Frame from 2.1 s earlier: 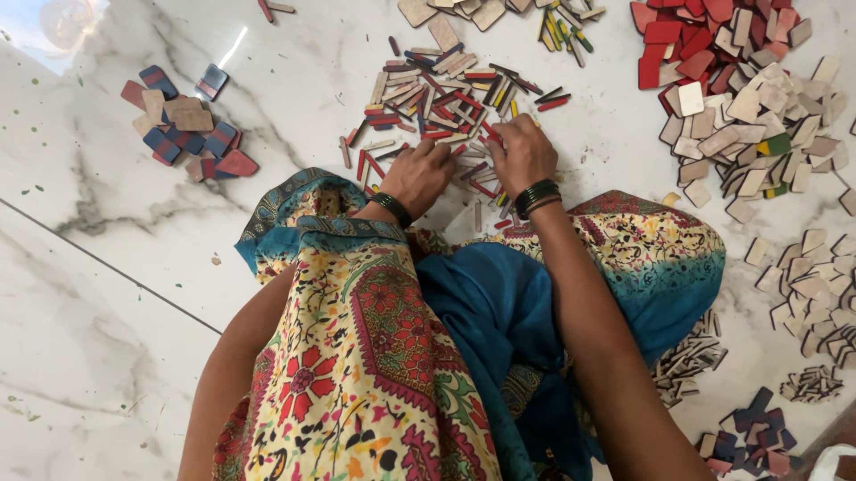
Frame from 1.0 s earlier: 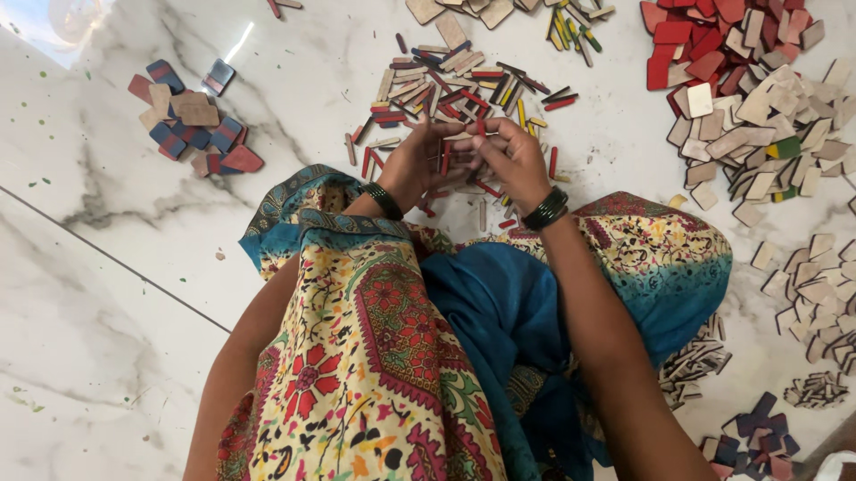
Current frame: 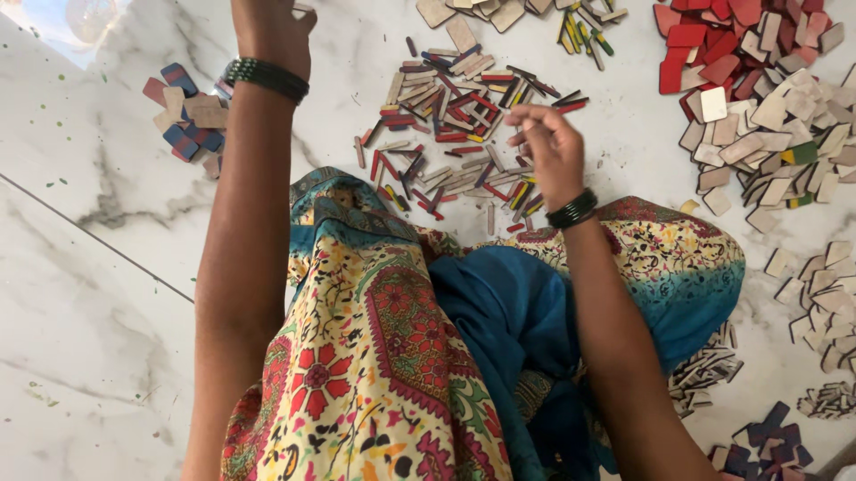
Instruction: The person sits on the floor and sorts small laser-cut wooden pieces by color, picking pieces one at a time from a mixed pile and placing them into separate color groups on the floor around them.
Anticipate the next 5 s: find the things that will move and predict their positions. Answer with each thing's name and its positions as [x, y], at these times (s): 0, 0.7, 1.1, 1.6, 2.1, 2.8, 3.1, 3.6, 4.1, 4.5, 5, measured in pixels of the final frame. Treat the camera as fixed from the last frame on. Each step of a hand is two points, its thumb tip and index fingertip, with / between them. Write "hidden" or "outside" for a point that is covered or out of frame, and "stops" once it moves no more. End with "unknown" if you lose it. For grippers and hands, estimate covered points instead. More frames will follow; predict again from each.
small bunch of red sticks: hidden hidden [496, 139] [519, 141] [511, 147] [502, 145] [494, 147] [500, 144] [524, 140] [533, 108] [545, 88]
small bunch of wooden sticks: hidden hidden [431, 126] [433, 123] [434, 127] [438, 125] [427, 145] hidden hidden hidden hidden
left hand: [322, 6]/outside [444, 154]/[449, 150] [437, 158]/[438, 153] [436, 156]/[439, 143] [454, 163]/[450, 149] [439, 127]/[449, 127] [427, 113]/[444, 127] [397, 27]/[412, 33] unknown
right hand: [529, 121]/[518, 113] [496, 143]/[482, 114] [499, 139]/[504, 134] [511, 146]/[520, 144] [508, 153]/[517, 149] [504, 153]/[507, 140] [500, 148]/[508, 144] [501, 154]/[509, 146] [511, 142]/[523, 139] [528, 122]/[538, 98] [546, 99]/[543, 70]

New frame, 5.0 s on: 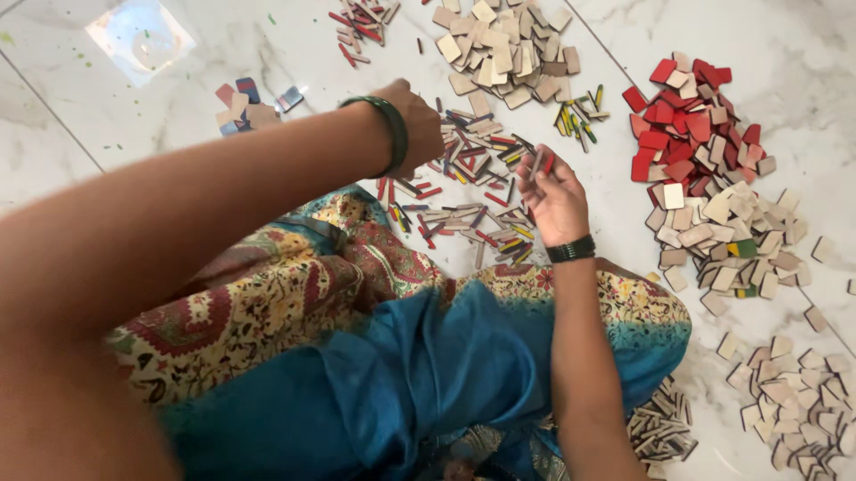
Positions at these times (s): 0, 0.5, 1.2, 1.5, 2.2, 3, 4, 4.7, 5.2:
red wooden stick: [558, 183] [558, 183] [558, 183] [556, 183] [549, 180] [541, 176] hidden hidden hidden
left hand: [408, 178]/[412, 158] [441, 196]/[435, 186] [442, 200]/[434, 192] [472, 181]/[466, 170] [479, 210]/[485, 197] [467, 180]/[474, 171] [380, 192]/[370, 132] [417, 205]/[405, 183] [432, 249]/[431, 245]
right hand: [540, 172]/[540, 149] [563, 134]/[527, 137] [595, 178]/[593, 170] [570, 185]/[568, 177] [539, 198]/[546, 189] [557, 164]/[540, 158] [547, 224]/[562, 201] [533, 259]/[526, 262] [552, 240]/[535, 229]

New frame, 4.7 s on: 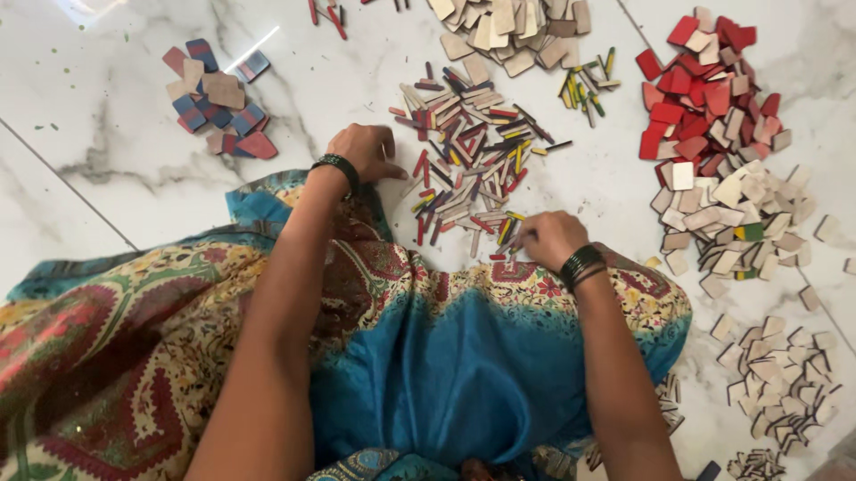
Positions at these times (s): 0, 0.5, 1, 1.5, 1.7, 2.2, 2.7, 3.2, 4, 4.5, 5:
mixed pile of thin wooden sticks: [465, 158] [470, 153] [467, 154] [471, 145] [480, 146] [482, 135] stops
small bunch of red and plain sticks: hidden hidden hidden hidden hidden hidden [540, 168] [541, 171] [540, 176] [565, 166] [547, 170]
left hand: [403, 180]/[389, 155] [421, 225]/[419, 221] [470, 285]/[482, 281] [431, 169]/[423, 156] [452, 214]/[441, 162] [449, 197]/[447, 154] [450, 196]/[445, 152] [448, 194]/[443, 151] [451, 193]/[442, 149] [447, 194]/[450, 159] [487, 203]/[476, 196]
right hand: [527, 236]/[520, 239] [549, 219]/[530, 206] [556, 208]/[537, 196] [541, 209]/[538, 194] [535, 232]/[556, 204] [552, 176]/[554, 171] [538, 170]/[546, 168] [532, 177]/[535, 168] [524, 176]/[534, 176] [561, 173]/[573, 162] [542, 178]/[556, 166]

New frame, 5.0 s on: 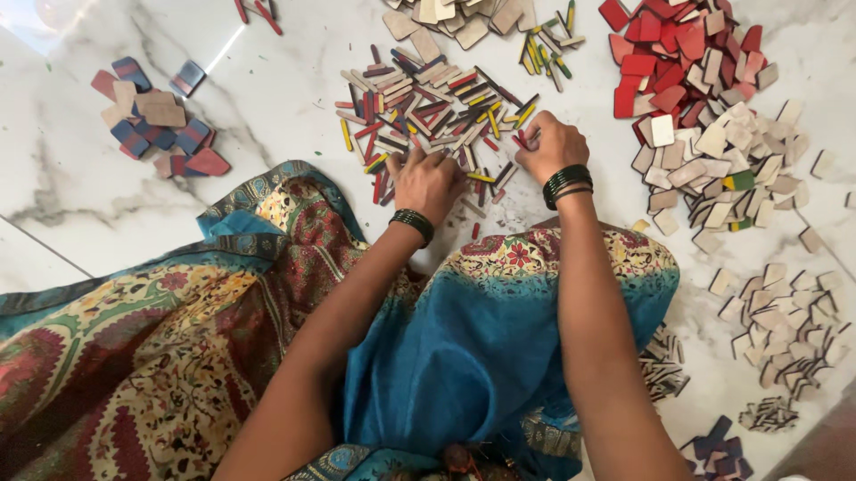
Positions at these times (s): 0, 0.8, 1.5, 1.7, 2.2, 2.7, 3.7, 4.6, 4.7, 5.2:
small bunch of red and plain sticks: [522, 140] [513, 124] [501, 128] [500, 128] [484, 136] [447, 155] hidden hidden hidden hidden
red wooden stick: hidden hidden hidden [369, 123] [434, 137] [440, 158] hidden hidden hidden hidden
left hand: [463, 183]/[451, 177] [385, 179]/[362, 165] [377, 168]/[372, 156] [397, 164]/[393, 151] [427, 146]/[444, 124] [411, 111]/[455, 132] [368, 108]/[367, 92] [389, 154]/[376, 150] [389, 150]/[373, 147] [363, 106]/[354, 90]
right hand: [518, 149]/[530, 134] [505, 131]/[499, 114] [498, 139]/[487, 112] [495, 138]/[484, 111] [491, 144]/[475, 109] [473, 151]/[457, 130] [517, 126]/[502, 111] [512, 127]/[497, 115] [513, 128]/[498, 115] [504, 131]/[490, 120]

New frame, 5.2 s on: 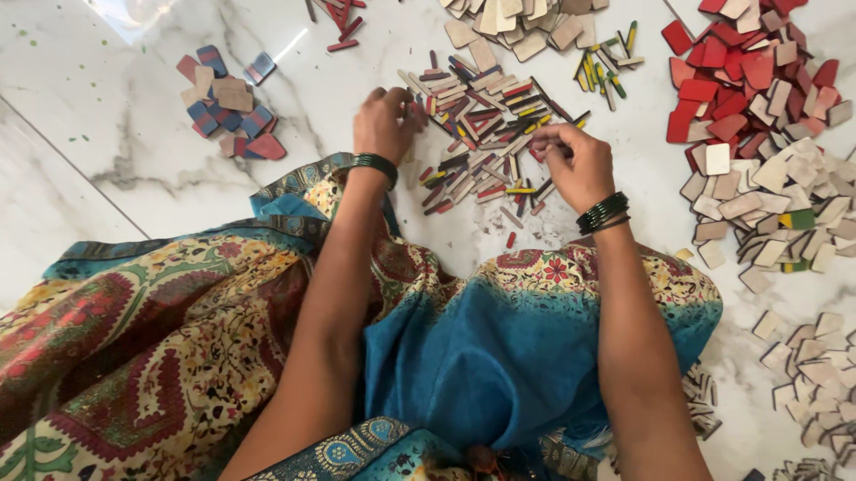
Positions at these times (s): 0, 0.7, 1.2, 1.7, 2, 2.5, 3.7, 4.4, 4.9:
small bunch of red sticks: hidden hidden hidden [480, 121] [479, 120] [472, 142] hidden hidden hidden
left hand: [416, 111]/[409, 95] [432, 101]/[425, 72] [464, 147]/[476, 137] [482, 144]/[481, 137] [470, 123]/[478, 114] [464, 134]/[478, 122] [411, 88]/[394, 55] [439, 133]/[417, 99] [454, 146]/[438, 108]
right hand: [552, 147]/[538, 135] [549, 145]/[536, 132] [547, 149]/[535, 137] [517, 160]/[507, 139] [507, 163]/[508, 153] [508, 163]/[513, 155] [552, 138]/[553, 126] [509, 192]/[512, 187] [502, 229]/[511, 221]

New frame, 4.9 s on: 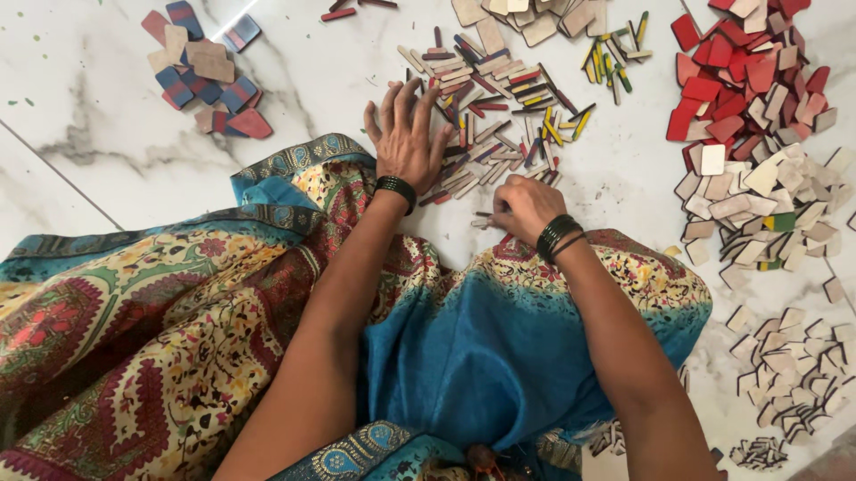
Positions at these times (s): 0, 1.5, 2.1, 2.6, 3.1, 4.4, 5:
left hand: [448, 129]/[434, 88] [480, 150]/[467, 104] [481, 147]/[474, 108] [463, 124]/[456, 111] [462, 130]/[458, 118] [447, 126]/[459, 101] [456, 125]/[463, 104]
right hand: [492, 218]/[502, 210] [534, 121]/[538, 101] [528, 130]/[538, 118] [523, 128]/[531, 112] [533, 128]/[529, 108] [547, 124]/[530, 96] [530, 131]/[534, 97]

